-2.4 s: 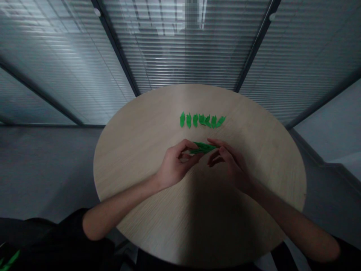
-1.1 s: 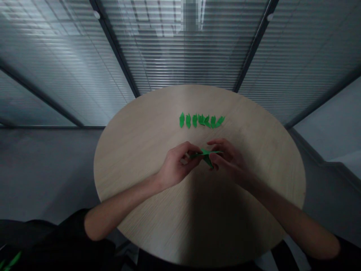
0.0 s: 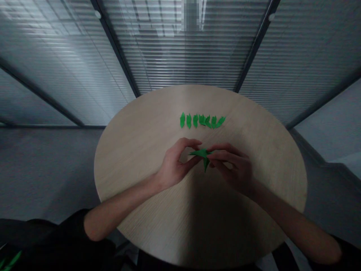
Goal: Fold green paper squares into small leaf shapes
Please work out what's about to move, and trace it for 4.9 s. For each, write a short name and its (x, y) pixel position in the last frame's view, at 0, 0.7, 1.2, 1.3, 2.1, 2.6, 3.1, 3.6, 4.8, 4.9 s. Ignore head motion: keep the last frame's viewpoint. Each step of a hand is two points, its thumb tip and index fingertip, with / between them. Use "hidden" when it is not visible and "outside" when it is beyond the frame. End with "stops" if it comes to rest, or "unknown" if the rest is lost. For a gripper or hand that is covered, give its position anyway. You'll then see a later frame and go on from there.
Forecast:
green folded paper: (204, 154) (203, 154) (204, 154) (206, 155) (209, 152) (210, 153) stops
left hand: (202, 156)/(200, 146) (200, 155)/(196, 145) (204, 157)/(205, 151) (204, 158)/(205, 152) (203, 159)/(199, 157) (205, 161)/(199, 159) (204, 159)/(198, 158) (205, 161)/(196, 160) (207, 159)/(197, 158) (207, 159)/(197, 157)
right hand: (212, 160)/(206, 161) (211, 159)/(206, 159) (211, 158)/(205, 157) (211, 158)/(206, 157) (211, 155)/(212, 157) (211, 155)/(214, 156) (212, 154)/(215, 153) (212, 153)/(214, 155) (214, 153)/(217, 156) (214, 153)/(218, 155)

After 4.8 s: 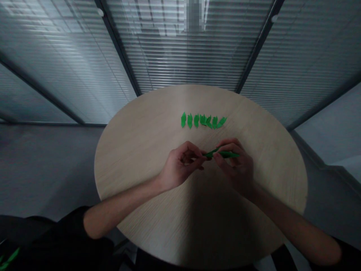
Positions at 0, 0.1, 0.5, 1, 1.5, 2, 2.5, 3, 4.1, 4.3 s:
left hand: (208, 160)/(198, 158) (208, 159)/(198, 157) (209, 162)/(199, 155) (208, 158)/(199, 156) (209, 159)/(201, 156) (209, 160)/(205, 156) (209, 160)/(210, 157) (207, 158)/(207, 155) stops
right hand: (215, 154)/(218, 156) (214, 153)/(219, 156) (215, 154)/(220, 156) (215, 153)/(220, 157) (215, 153)/(220, 156) (212, 155)/(217, 158) (211, 155)/(216, 154) (210, 156)/(214, 148) stops

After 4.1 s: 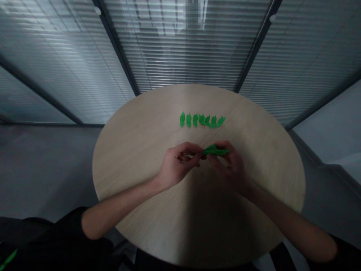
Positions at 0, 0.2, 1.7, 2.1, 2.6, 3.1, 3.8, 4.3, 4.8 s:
left hand: (205, 156)/(202, 153) (205, 157)/(203, 154) (200, 155)/(197, 153) (204, 155)/(199, 149) (203, 156)/(199, 147) (206, 157)/(196, 148) (204, 153)/(198, 148) (204, 158)/(202, 153) (205, 160)/(205, 156)

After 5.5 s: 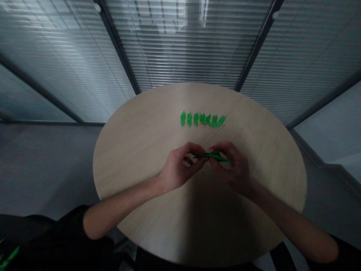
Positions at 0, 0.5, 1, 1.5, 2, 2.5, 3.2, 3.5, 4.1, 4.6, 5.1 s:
green folded paper: (214, 155) (215, 153) (215, 152) (216, 150) (216, 149) (212, 152) (210, 154) (209, 153) (207, 154) (204, 153) (204, 152)
left hand: (205, 161)/(203, 154) (206, 157)/(201, 151) (204, 156)/(201, 151) (200, 148)/(200, 146) (202, 153)/(198, 148) (208, 163)/(209, 152) (204, 159)/(202, 159) (202, 157)/(198, 156) (204, 158)/(201, 153) (203, 157)/(200, 150) (207, 164)/(206, 155)
right hand: (211, 158)/(211, 151) (212, 157)/(213, 148) (215, 154)/(217, 146) (216, 152)/(219, 143) (215, 152)/(218, 144) (209, 156)/(217, 151) (208, 159)/(213, 151) (207, 158)/(214, 149) (206, 161)/(212, 150) (210, 157)/(214, 155) (212, 158)/(214, 158)

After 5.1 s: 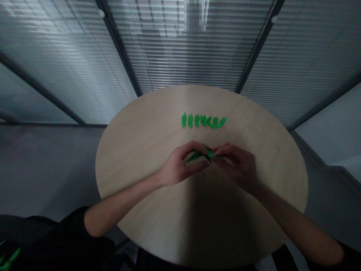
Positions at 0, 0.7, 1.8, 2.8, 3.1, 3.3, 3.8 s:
green folded paper: (205, 153) (203, 157) (197, 156) (199, 158) (199, 159) (197, 158) (194, 157)

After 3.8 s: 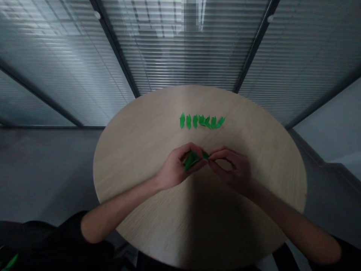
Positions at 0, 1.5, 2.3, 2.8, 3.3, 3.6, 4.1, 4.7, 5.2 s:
green folded paper: (192, 158) (190, 157) (190, 156) (191, 158) (192, 159) (192, 160) (196, 157) (193, 160) (199, 156)
left hand: (208, 164)/(201, 160) (202, 157)/(196, 156) (202, 156)/(196, 156) (202, 158)/(197, 157) (203, 160)/(198, 159) (203, 161)/(199, 160) (201, 160)/(203, 154) (204, 163)/(203, 160) (201, 160)/(197, 155)

